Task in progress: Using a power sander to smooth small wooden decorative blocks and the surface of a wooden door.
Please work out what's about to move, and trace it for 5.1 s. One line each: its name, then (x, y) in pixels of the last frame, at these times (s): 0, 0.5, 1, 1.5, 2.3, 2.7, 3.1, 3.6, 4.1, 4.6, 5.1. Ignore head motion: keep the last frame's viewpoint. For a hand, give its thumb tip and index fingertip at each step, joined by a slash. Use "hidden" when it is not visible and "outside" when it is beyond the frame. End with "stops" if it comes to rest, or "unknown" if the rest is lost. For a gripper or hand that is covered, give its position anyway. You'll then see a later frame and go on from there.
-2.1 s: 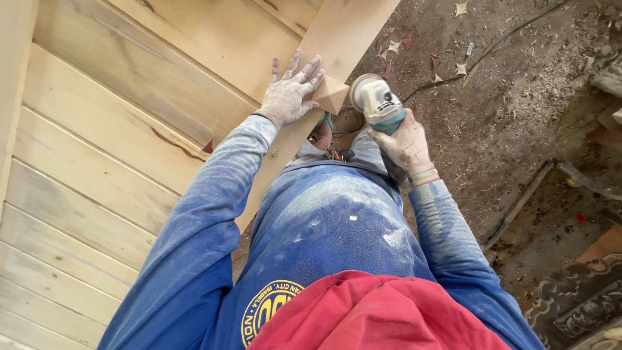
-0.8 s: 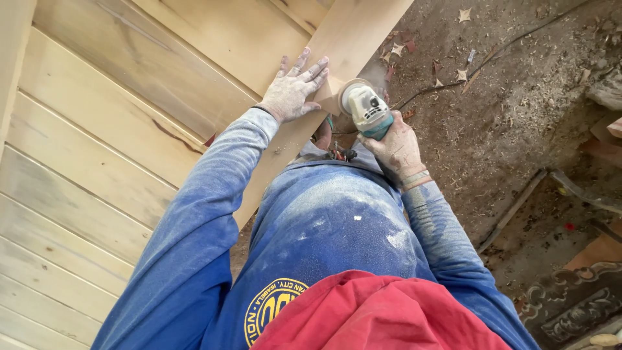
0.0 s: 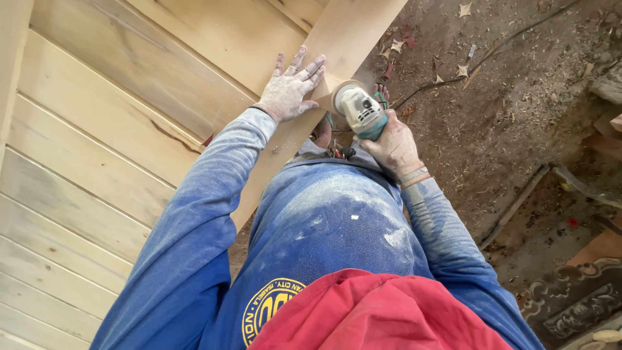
white and teal power sander: (361, 111) (362, 111) (362, 111) (358, 114) (360, 107) (370, 104) (365, 108) (359, 109) (388, 113) (392, 114) (356, 108)
right hand: (356, 141)/(381, 120) (358, 141)/(384, 122) (359, 140)/(385, 119) (357, 142)/(382, 119) (358, 137)/(383, 115) (363, 132)/(390, 112) (361, 137)/(388, 116) (356, 137)/(383, 116) (377, 142)/(404, 127) (380, 141)/(405, 125) (352, 136)/(380, 112)

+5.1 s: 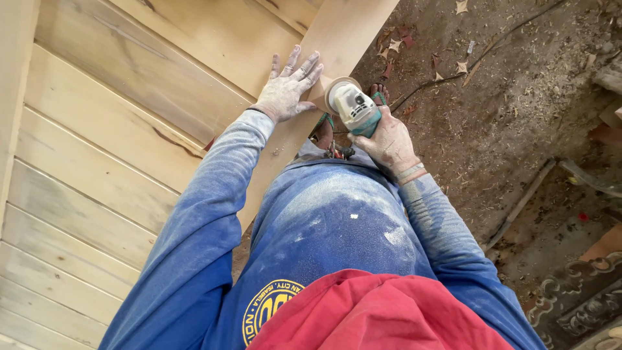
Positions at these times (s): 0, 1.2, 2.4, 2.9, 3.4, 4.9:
white and teal power sander: (354, 108) (364, 108) (368, 107) (372, 103) (352, 111) (395, 110)
right hand: (351, 136)/(378, 112) (356, 136)/(381, 117) (362, 136)/(388, 117) (367, 133)/(392, 113) (352, 140)/(377, 116) (382, 139)/(407, 121)

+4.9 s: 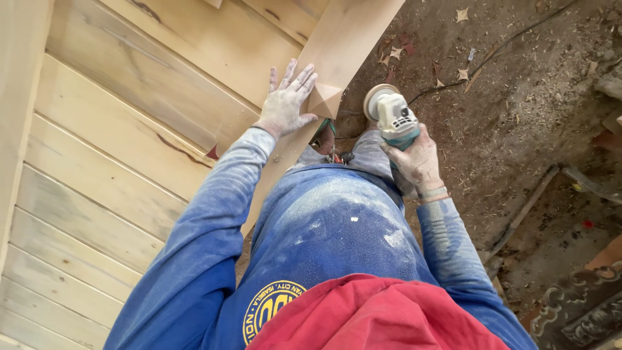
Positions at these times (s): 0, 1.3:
white and teal power sander: (394, 118) (428, 118)
small pyramid-shaped wooden block: (325, 100) (171, 12)
left hand: (314, 122)/(313, 73) (185, 28)/(151, 3)
right hand: (382, 146)/(405, 128) (407, 140)/(427, 122)

